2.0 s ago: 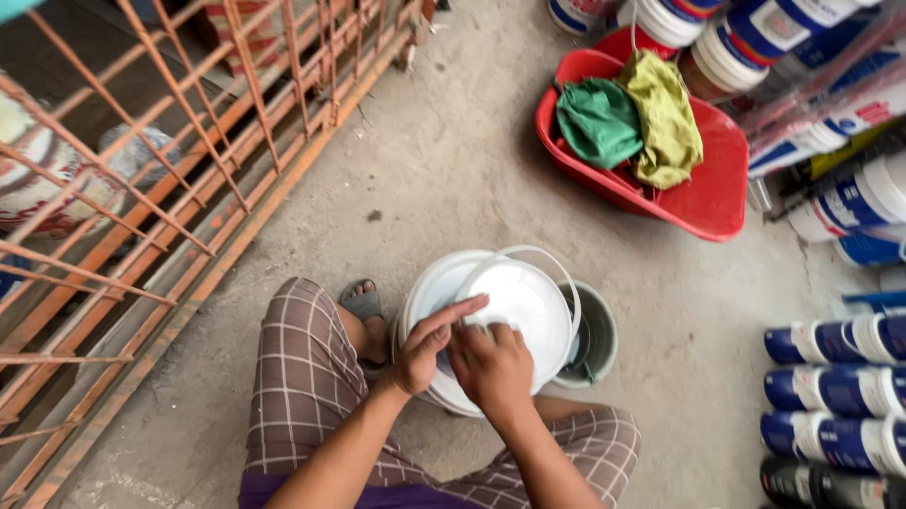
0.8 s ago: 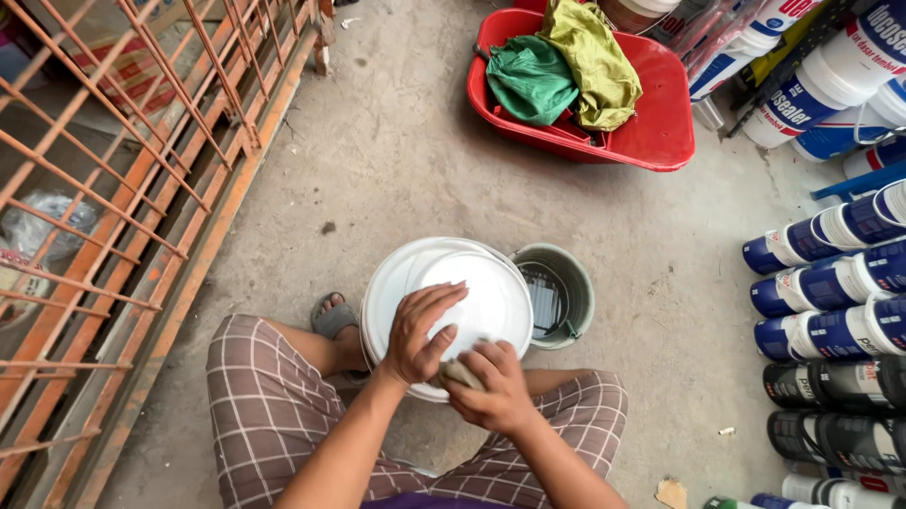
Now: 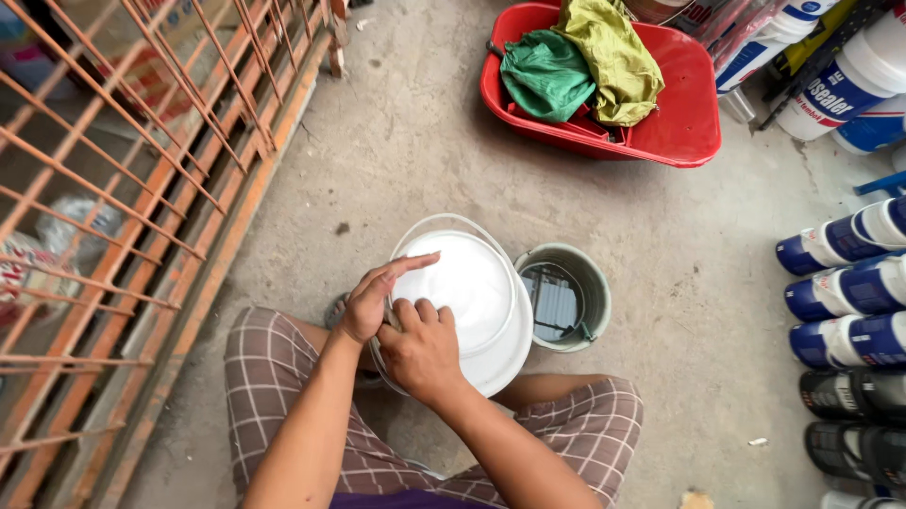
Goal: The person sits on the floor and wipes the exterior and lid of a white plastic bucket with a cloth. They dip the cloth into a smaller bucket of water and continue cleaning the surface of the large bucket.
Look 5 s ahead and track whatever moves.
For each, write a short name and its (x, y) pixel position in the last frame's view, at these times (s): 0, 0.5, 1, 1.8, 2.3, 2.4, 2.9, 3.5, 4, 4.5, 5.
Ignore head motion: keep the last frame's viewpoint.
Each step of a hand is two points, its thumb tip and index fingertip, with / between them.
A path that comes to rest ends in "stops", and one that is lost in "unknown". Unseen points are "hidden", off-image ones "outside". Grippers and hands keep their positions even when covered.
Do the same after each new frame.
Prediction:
small paint pail with white lid and blue label: (453, 294) (453, 293) (442, 293) (422, 289) (451, 294) (449, 293) (455, 296) (454, 290) (451, 293) (454, 290) (457, 287)
beige wiping cloth: (392, 318) (396, 300) (393, 273) (398, 330) (485, 355) (464, 357) (459, 377) (508, 308) (502, 294) (499, 299) (497, 291)
left hand: (395, 268)/(436, 258) (360, 271)/(413, 249) (356, 283)/(391, 250) (357, 299)/(393, 267) (448, 315)/(463, 290) (449, 309)/(464, 284) (475, 308)/(475, 277) (480, 318)/(489, 278) (481, 316)/(488, 277) (485, 317)/(494, 276) (485, 309)/(487, 268)
right hand: (385, 334)/(388, 335) (383, 320)/(391, 313) (381, 292)/(385, 279) (400, 352)/(395, 340) (478, 362)/(482, 349) (431, 380)/(465, 347) (434, 376)/(446, 381) (512, 291)/(521, 300) (508, 271)/(513, 280) (507, 283)/(513, 294) (509, 280)/(514, 285)

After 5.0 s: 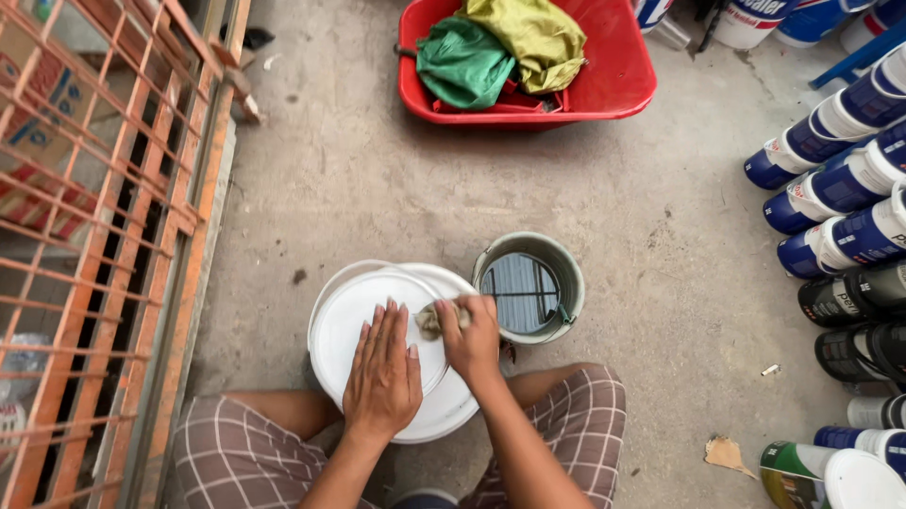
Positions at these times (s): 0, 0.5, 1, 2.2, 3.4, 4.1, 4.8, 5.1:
small paint pail with white lid and blue label: (377, 338) (376, 343) (374, 343) (376, 341) (360, 351) (371, 344) (362, 351) (361, 349)
beige wiping cloth: (435, 320) (421, 332) (423, 339) (431, 387) (353, 298) (416, 289) (404, 287) (361, 394)
left hand: (413, 351)/(404, 308) (403, 353)/(389, 311) (406, 352)/(392, 310) (401, 351)/(394, 311) (310, 361)/(306, 315) (342, 335)/(339, 301) (327, 339)/(333, 303) (291, 344)/(308, 300)
right hand: (443, 305)/(453, 307) (427, 348)/(440, 338) (432, 332)/(446, 330) (417, 388)/(431, 377) (350, 313)/(358, 294) (401, 331)/(411, 282) (399, 306)/(415, 283) (356, 408)/(346, 390)

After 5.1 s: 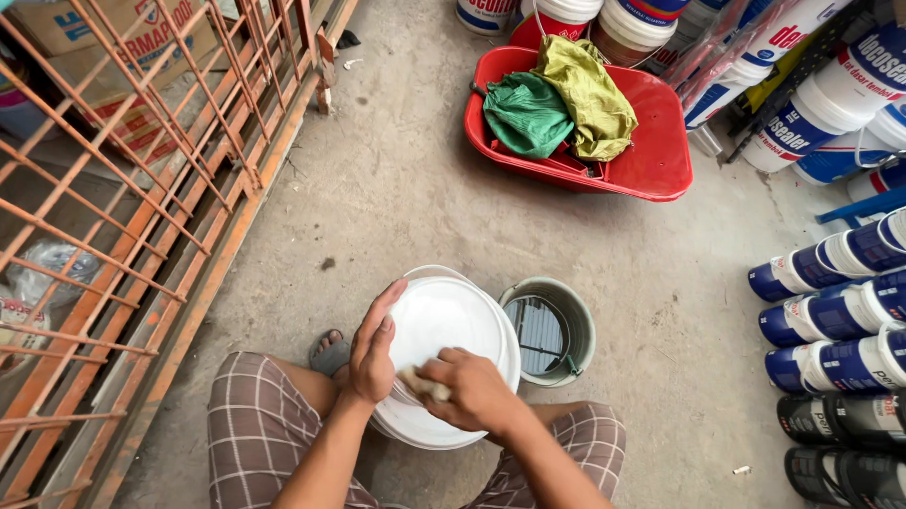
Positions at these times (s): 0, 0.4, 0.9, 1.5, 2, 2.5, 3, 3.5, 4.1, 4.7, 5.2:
small paint pail with white lid and blue label: (442, 341) (449, 341) (450, 352) (464, 351) (469, 315) (474, 321) (470, 316) (451, 323) (442, 320) (431, 318) (444, 316)
beige wiping cloth: (422, 383) (472, 296) (497, 325) (479, 302) (487, 296) (499, 294) (478, 281) (436, 293) (442, 289) (454, 283) (428, 305)
left hand: (386, 320)/(401, 284) (444, 324)/(438, 290) (452, 322)/(448, 290) (461, 298)/(455, 269) (475, 287)/(475, 265) (467, 282)/(462, 252) (447, 270)/(451, 248) (418, 266)/(432, 248) (383, 271)/(408, 254) (383, 278)/(406, 258) (397, 271)/(415, 250)
right hand: (417, 395)/(408, 377) (459, 310)/(481, 282) (489, 337)/(511, 330) (471, 306)/(479, 293) (480, 300)/(490, 293) (489, 296)/(504, 296) (471, 283)/(474, 277) (425, 296)/(418, 286) (433, 284)/(429, 279) (447, 276)/(458, 265) (417, 290)/(418, 288)

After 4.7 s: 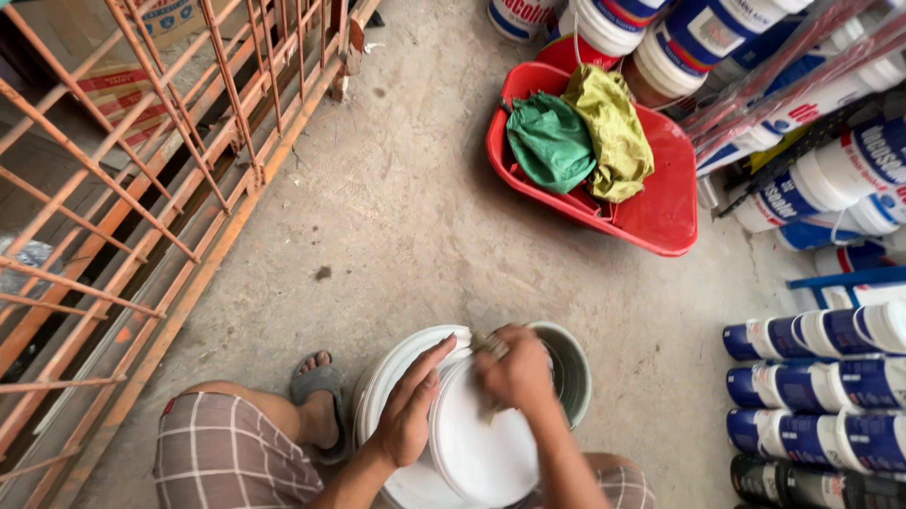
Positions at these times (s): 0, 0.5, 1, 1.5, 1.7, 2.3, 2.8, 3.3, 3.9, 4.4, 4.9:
small paint pail with white lid and blue label: (481, 428) (498, 432) (532, 413) (527, 422) (518, 419) (525, 419) (525, 423) (524, 421) (516, 427) (497, 428) (492, 430)
beige wiping cloth: (488, 359) (462, 388) (465, 414) (492, 389) (534, 396) (531, 432) (523, 442) (520, 449) (502, 390) (456, 422) (480, 401)
left hand: (431, 374)/(452, 341) (451, 372)/(464, 334) (495, 380)/(495, 323) (512, 383)/(509, 335) (522, 391)/(519, 348) (528, 397)/(521, 350) (526, 397)/(522, 351) (527, 396)/(522, 352) (489, 368)/(494, 327) (426, 354)/(441, 318) (423, 368)/(438, 329)
right hand: (483, 353)/(493, 337) (454, 372)/(450, 361) (447, 400)/(458, 384) (488, 354)/(493, 363) (543, 379)/(542, 397) (542, 423)/(550, 432) (535, 435)/(546, 448) (533, 435)/(546, 455) (501, 371)/(496, 354) (444, 442)/(435, 423) (465, 385)/(471, 372)

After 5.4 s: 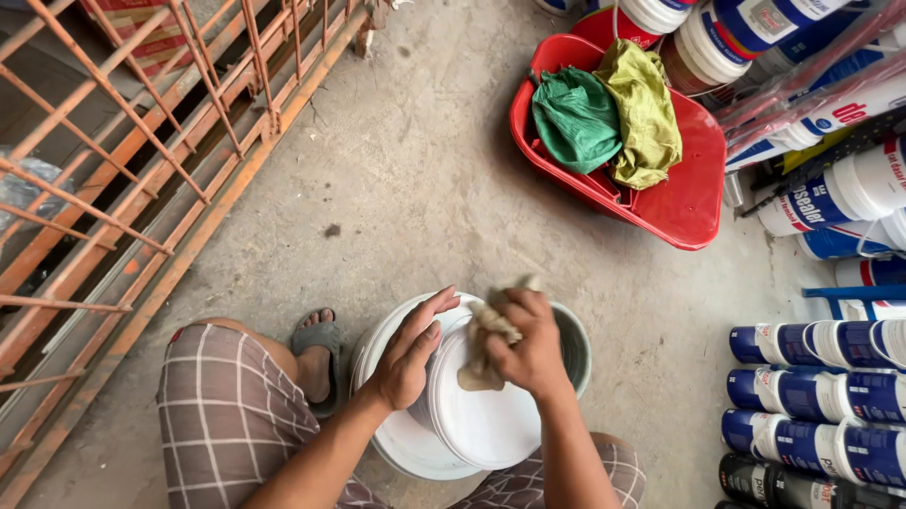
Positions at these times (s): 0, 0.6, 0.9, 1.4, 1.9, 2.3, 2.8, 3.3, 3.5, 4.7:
small paint pail with white lid and blue label: (488, 392) (486, 390) (484, 390) (484, 390) (492, 390) (497, 390) (518, 405) (518, 412) (512, 408) (501, 396)
beige wiping cloth: (488, 339) (469, 354) (462, 361) (431, 388) (464, 335) (511, 340) (520, 434) (496, 469) (519, 364) (530, 383)
left hand: (434, 329)/(451, 292) (418, 321)/(435, 285) (422, 328)/(441, 291) (420, 326)/(439, 291) (433, 333)/(449, 298) (461, 345)/(470, 306) (496, 367)/(505, 325) (481, 373)/(492, 328) (490, 373)/(498, 331) (479, 347)/(469, 313)
right hand: (490, 334)/(493, 320) (447, 332)/(459, 323) (452, 359)/(459, 344) (425, 409)/(419, 382) (451, 347)/(465, 325) (519, 341)/(539, 326) (516, 396)/(539, 428) (485, 463)/(497, 461) (514, 372)/(530, 328) (530, 405)/(556, 373)

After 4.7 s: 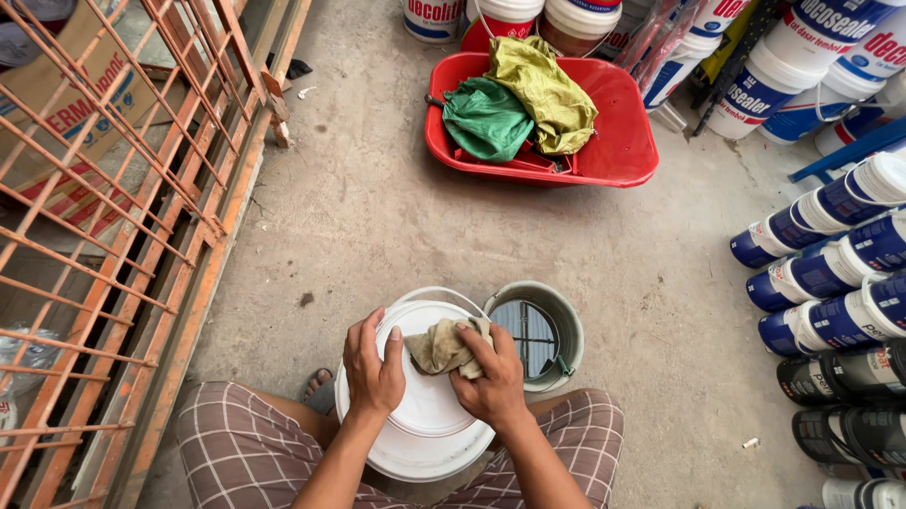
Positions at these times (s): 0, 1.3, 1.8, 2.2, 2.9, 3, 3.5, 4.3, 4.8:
small paint pail with white lid and blue label: (429, 368) (429, 368) (432, 370) (417, 374) (364, 394) (360, 396) (345, 396) (364, 385) (379, 395)
beige wiping cloth: (447, 346) (451, 339) (455, 345) (453, 344) (394, 354) (396, 357) (398, 347) (408, 361) (400, 360)
left hand: (394, 334)/(383, 311) (440, 358)/(427, 321) (443, 352)/(428, 312) (434, 351)/(418, 320) (354, 383)/(347, 331) (347, 374)/(336, 341) (310, 388)/(311, 345) (369, 365)/(357, 332) (377, 358)/(369, 331)
right hand: (459, 367)/(462, 328) (449, 349)/(456, 311) (446, 367)/(458, 314) (451, 356)/(462, 316) (407, 354)/(418, 323) (430, 355)/(433, 324) (400, 337)/(404, 341) (392, 375)/(400, 343) (390, 368)/(394, 336)

